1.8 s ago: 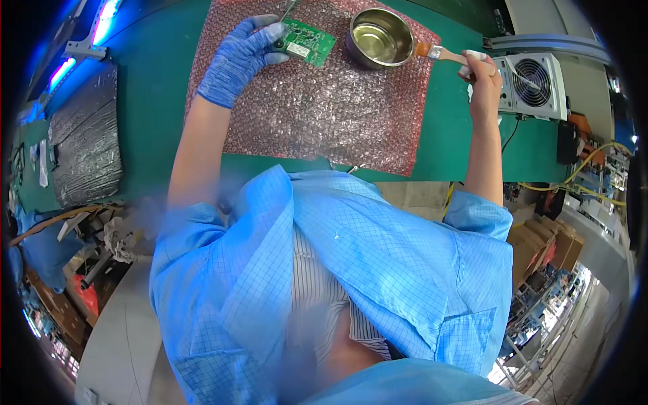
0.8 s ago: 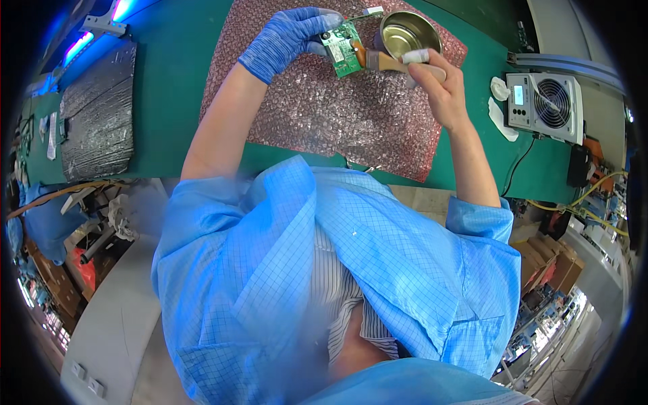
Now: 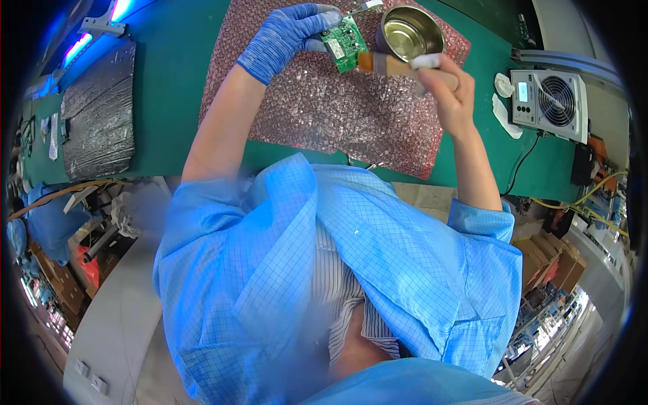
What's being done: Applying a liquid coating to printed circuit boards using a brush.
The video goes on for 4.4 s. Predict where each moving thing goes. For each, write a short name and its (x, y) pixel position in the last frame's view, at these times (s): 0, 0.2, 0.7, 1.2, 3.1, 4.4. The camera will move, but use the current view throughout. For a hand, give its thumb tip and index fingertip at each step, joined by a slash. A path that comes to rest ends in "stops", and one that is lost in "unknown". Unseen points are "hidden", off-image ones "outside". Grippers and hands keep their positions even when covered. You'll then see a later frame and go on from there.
wooden-handled flat brush: (401, 68) (400, 51) (385, 52) (398, 56) (498, 22) outside
green circuit board: (345, 45) (352, 51) (348, 44) (345, 26) outside outside
green circuit board: hidden hidden hidden hidden (518, 19) outside
left hand: (332, 17)/(335, 13) (339, 24)/(343, 18) (334, 15)/(338, 11) (321, 2)/outside outside outside
right hand: (418, 76)/(409, 67) (428, 59)/(416, 47) (402, 68)/(396, 56) (414, 65)/(409, 56) (487, 26)/(497, 25) (352, 6)/outside

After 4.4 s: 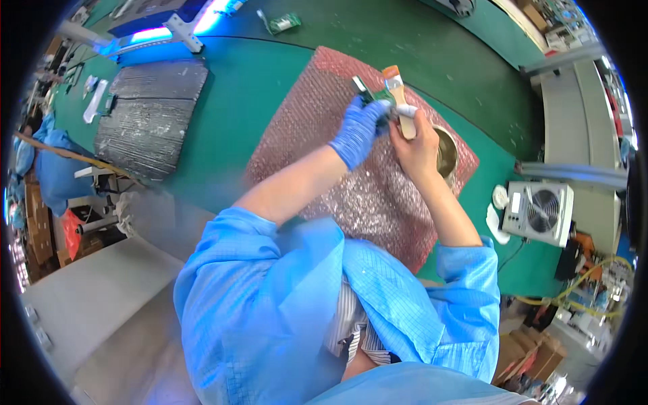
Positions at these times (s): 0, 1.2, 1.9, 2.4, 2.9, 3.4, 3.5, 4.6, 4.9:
wooden-handled flat brush: (399, 99) (480, 178) (420, 160) (422, 175) (422, 186) (419, 181) (418, 181) (413, 169) (430, 152)
green circuit board: (381, 102) (378, 138) (383, 158) (383, 148) (383, 150) (385, 147) (385, 143) (385, 124) (379, 103)
left hand: (384, 99)/(385, 97) (365, 118)/(369, 109) (387, 136)/(390, 130) (382, 126)/(382, 120) (382, 130)/(383, 121) (374, 126)/(379, 117) (371, 123)/(377, 114) (368, 107)/(370, 99) (361, 84)/(360, 79)
right hand: (394, 123)/(403, 109) (496, 185)/(493, 178) (435, 170)/(432, 160) (436, 183)/(434, 174) (427, 194)/(425, 188) (432, 189)/(429, 180) (432, 189)/(428, 180) (423, 173)/(420, 168) (444, 159)/(442, 152)

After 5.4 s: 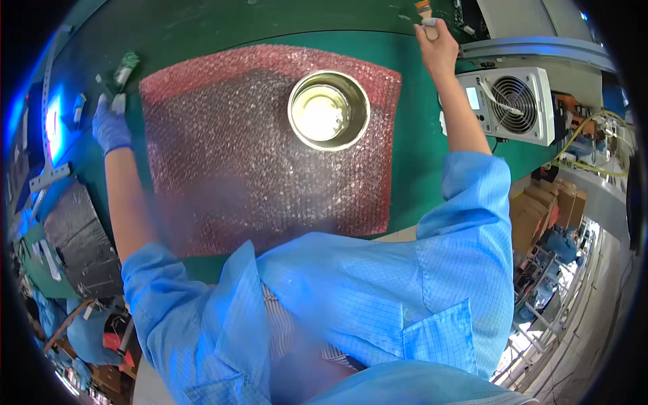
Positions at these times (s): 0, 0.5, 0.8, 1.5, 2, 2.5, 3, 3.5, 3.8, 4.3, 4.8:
wooden-handled flat brush: (427, 20) (464, 4) (450, 2) (294, 111) (357, 118) (414, 116) (321, 144) (319, 160) (320, 162) (321, 171) (318, 167)
green circuit board: hidden hidden (437, 6) (213, 106) (221, 139) (244, 125) (275, 155) (265, 145) (267, 144) (261, 143) (257, 143)
left hand: (115, 99)/(110, 98) (130, 94)/(125, 90) (180, 59)/(175, 52) (205, 128)/(202, 114) (196, 156)/(185, 138) (202, 140)/(207, 118) (242, 147)/(256, 121) (240, 139)/(248, 122) (237, 138)/(243, 121) (230, 142)/(235, 120) (225, 149)/(230, 123)
right hand: (415, 26)/(427, 24) (460, 23)/(458, 12) (443, 14)/(448, 6) (294, 129)/(299, 112) (369, 114)/(368, 110) (437, 116)/(430, 108) (355, 150)/(344, 129) (338, 159)/(332, 148) (341, 165)/(334, 151) (333, 177)/(327, 165) (336, 172)/(330, 158)

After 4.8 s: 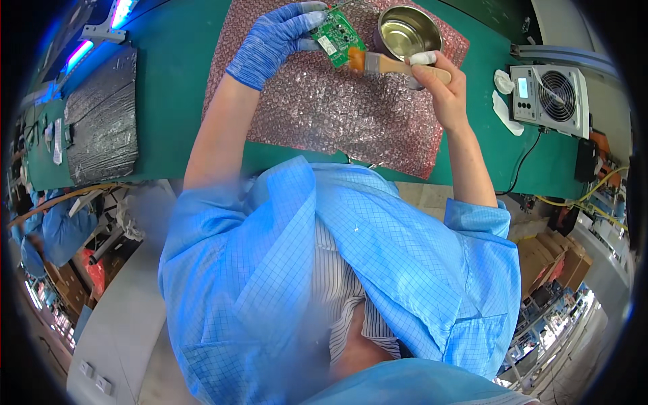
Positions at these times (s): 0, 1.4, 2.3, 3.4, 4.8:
wooden-handled flat brush: (395, 66) (380, 57) (516, 16) outside (461, 56)
green circuit board: (338, 38) (333, 18) outside stops
green circuit board: hidden hidden (520, 27) outside (317, 36)
left hand: (318, 18)/(324, 9) (306, 3)/outside outside outside (283, 21)/(288, 10)
right hand: (412, 71)/(406, 64) (395, 57)/(390, 53) (504, 23)/(511, 22) outside (481, 57)/(474, 53)

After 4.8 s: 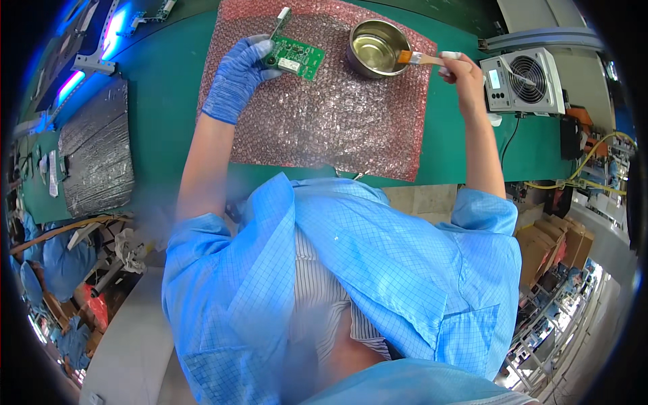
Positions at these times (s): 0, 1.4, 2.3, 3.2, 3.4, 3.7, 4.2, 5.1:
wooden-handled flat brush: (429, 60) (370, 59) (368, 75) (356, 70) (356, 68) (400, 27) (453, 18) (485, 14)
green circuit board: (296, 58) (322, 58) (317, 59) (312, 35) (312, 33) (277, 7) (205, 9) outside
left hand: (264, 46)/(268, 36) (304, 35)/(309, 30) (294, 40)/(301, 31) (284, 28)/(280, 19) (283, 25)/(280, 17) outside (181, 14)/(180, 15) (176, 16)/(170, 15)
right hand: (448, 57)/(441, 54) (387, 64)/(381, 56) (387, 74)/(378, 68) (369, 65)/(366, 63) (367, 66)/(363, 64) (410, 37)/(410, 30) (445, 20)/(452, 22) (482, 27)/(480, 18)

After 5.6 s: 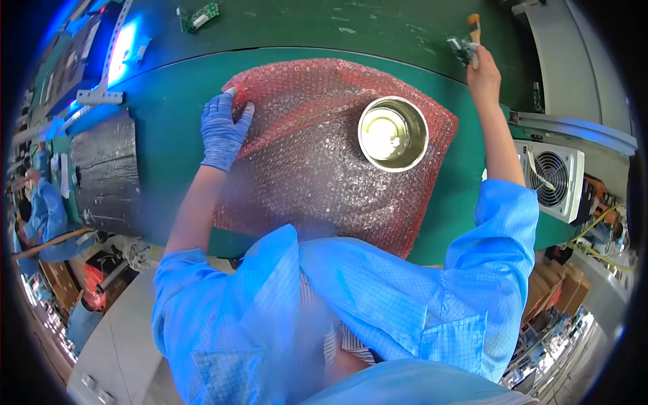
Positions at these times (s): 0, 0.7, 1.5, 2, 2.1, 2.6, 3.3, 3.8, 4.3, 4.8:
wooden-handled flat brush: (475, 36) (282, 85) (415, 143) (445, 143) (454, 147) (388, 160) (376, 190) (351, 196) (367, 186) (340, 183)
green circuit board: (462, 51) (259, 138) (281, 175) (304, 167) (307, 169) (326, 192) (315, 182) (312, 182) (310, 189) (306, 182)
pink bubble wrap sheet: (329, 154) (307, 194) stops
left hand: (249, 107)/(232, 91) (288, 124)/(276, 95) (252, 142)/(264, 120) (272, 125)/(287, 109) (276, 122)/(292, 108) (314, 133)/(330, 116) (305, 133)/(314, 119) (302, 137)/(310, 118) (297, 142)/(308, 121) (291, 134)/(293, 117)
right hand: (473, 61)/(474, 45) (286, 118)/(280, 97) (430, 138)/(427, 139) (462, 139)/(457, 135) (473, 145)/(469, 139) (413, 174)/(408, 151) (391, 195)/(389, 181) (361, 202)/(360, 190) (387, 188)/(380, 175) (351, 193)/(349, 182)

